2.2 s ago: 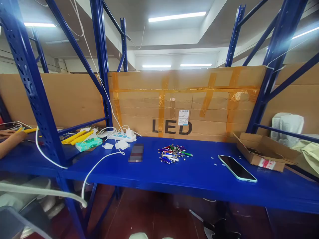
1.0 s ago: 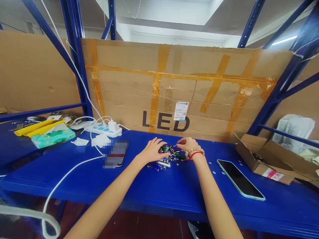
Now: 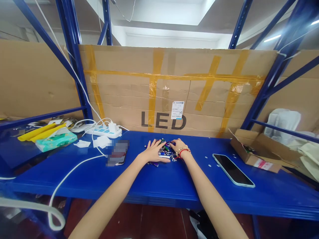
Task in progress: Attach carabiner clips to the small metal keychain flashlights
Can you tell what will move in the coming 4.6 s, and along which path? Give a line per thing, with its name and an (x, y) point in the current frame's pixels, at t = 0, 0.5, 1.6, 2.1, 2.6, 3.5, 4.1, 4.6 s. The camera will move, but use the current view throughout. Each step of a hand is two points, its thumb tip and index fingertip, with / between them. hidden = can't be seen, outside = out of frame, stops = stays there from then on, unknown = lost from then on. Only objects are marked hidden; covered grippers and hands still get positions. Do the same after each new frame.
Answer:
pile of colorful keychain flashlights and clips: (166, 151) (161, 150) (152, 146) stops
left hand: (170, 162)/(167, 142) (166, 160)/(163, 140) (163, 149)/(165, 143) (150, 163)/(151, 156) (159, 164)/(162, 157) (154, 139)/(151, 144) (150, 138)/(148, 145) (155, 155)/(150, 154)
right hand: (170, 143)/(172, 142) (161, 145)/(161, 146) (171, 144)/(173, 146) (174, 159)/(176, 156) (171, 160)/(170, 156) (171, 162)/(169, 158) (163, 147)/(163, 147) (160, 155)/(162, 155)

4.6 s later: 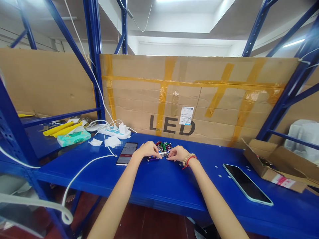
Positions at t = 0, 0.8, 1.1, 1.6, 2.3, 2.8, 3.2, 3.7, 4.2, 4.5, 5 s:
dark purple keychain flashlight: hidden (164, 147) (165, 145) (164, 146) (164, 144) (162, 143) (161, 143) (160, 144) (160, 143) (158, 141) (161, 144)
left hand: (163, 158)/(157, 157) (167, 150)/(168, 148) (169, 146)/(170, 143) (166, 147)/(168, 145) (166, 144)/(169, 143) (164, 143)/(167, 142) (162, 143)/(164, 142) (162, 145)/(163, 143) (161, 142)/(164, 142) (162, 142)/(162, 140) (165, 144)/(166, 143)
right hand: (167, 159)/(169, 159) (171, 155)/(172, 154) (169, 152)/(172, 153) (174, 146)/(171, 143) (169, 142)/(167, 143) (166, 143)/(166, 144) (168, 143)/(167, 141) (169, 153)/(168, 152) (166, 158)/(167, 158) (166, 159)/(165, 158) (167, 142)/(167, 142)

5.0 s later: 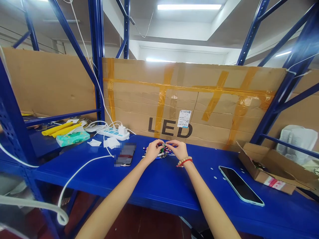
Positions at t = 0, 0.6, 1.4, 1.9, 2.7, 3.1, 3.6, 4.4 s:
dark purple keychain flashlight: (159, 145) (158, 143) (158, 141) (159, 142) (161, 144) (161, 143) (154, 138) (152, 142)
left hand: (163, 146)/(164, 144) (163, 142)/(163, 141) (161, 141)/(160, 138) (163, 142)/(163, 136) (165, 145)/(166, 143) (162, 144)/(165, 143) (156, 137)/(158, 136) (156, 140)/(155, 143)
right hand: (165, 144)/(165, 144) (168, 141)/(169, 141) (170, 140)/(170, 140) (169, 139)/(169, 140) (166, 142)/(165, 144) (163, 144)/(163, 145) (172, 149)/(168, 149) (165, 156)/(165, 155)

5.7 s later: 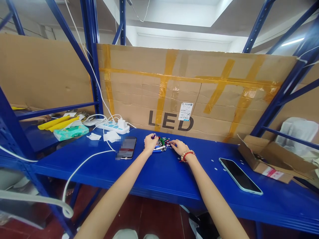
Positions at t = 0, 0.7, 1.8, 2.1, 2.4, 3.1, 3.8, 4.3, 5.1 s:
dark purple keychain flashlight: (153, 137) (155, 137) (160, 141) (160, 141) (156, 137) (161, 139) (162, 143) stops
small metal carabiner clip: hidden (166, 146) (162, 139) (162, 140) (164, 140) (168, 134) (163, 142) (164, 145) (164, 139)
left hand: (158, 134)/(157, 139) (161, 134)/(159, 139) (165, 140)/(162, 143) (164, 140)/(162, 142) (161, 136)/(159, 139) (167, 138)/(165, 143) (165, 143)/(162, 145) unknown
right hand: (171, 144)/(168, 143) (167, 148)/(166, 146) (164, 139)/(162, 140) (162, 141)/(161, 141) (164, 142)/(164, 141) (169, 135)/(167, 135) (163, 142)/(164, 142) (163, 145)/(165, 147) (163, 139)/(165, 145)

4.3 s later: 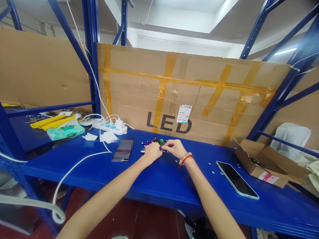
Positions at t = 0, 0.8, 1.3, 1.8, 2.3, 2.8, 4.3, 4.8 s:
dark purple keychain flashlight: (160, 144) (160, 143) (161, 143) (161, 140) (161, 141) (161, 140) (146, 133) (147, 134)
small metal carabiner clip: (162, 147) (162, 141) (164, 141) (168, 138) (168, 139) (168, 137) hidden hidden
right hand: (161, 147)/(163, 149) (161, 141)/(164, 147) (164, 141)/(165, 142) (168, 138)/(168, 139) (167, 139)/(168, 142) (167, 137)/(166, 140) (172, 146)/(170, 145) (171, 148)/(170, 146)

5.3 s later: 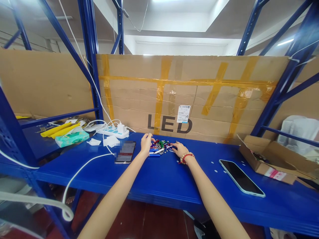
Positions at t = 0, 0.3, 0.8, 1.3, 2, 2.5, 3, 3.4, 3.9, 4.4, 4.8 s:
dark purple keychain flashlight: (148, 136) (148, 137) (149, 137) (149, 137) (151, 136) (157, 139) stops
small metal carabiner clip: hidden hidden hidden hidden (169, 142) (166, 140) (164, 139) (165, 137) (164, 142) (163, 138) (161, 142)
left hand: (152, 134)/(153, 137) (153, 133)/(154, 136) (153, 132)/(155, 137) (153, 133)/(155, 137) (158, 135)/(156, 138) (167, 139)/(163, 143) (165, 139)/(157, 140) (163, 138)/(157, 139) stops
right hand: (173, 148)/(170, 144) (171, 148)/(172, 147) (171, 148)/(172, 146) (171, 148)/(172, 148) (169, 143)/(169, 144) (166, 141)/(166, 140) (165, 144)/(163, 139) (165, 142)/(163, 137) (163, 146)/(164, 146) (162, 145)/(162, 139) (161, 146)/(159, 146)

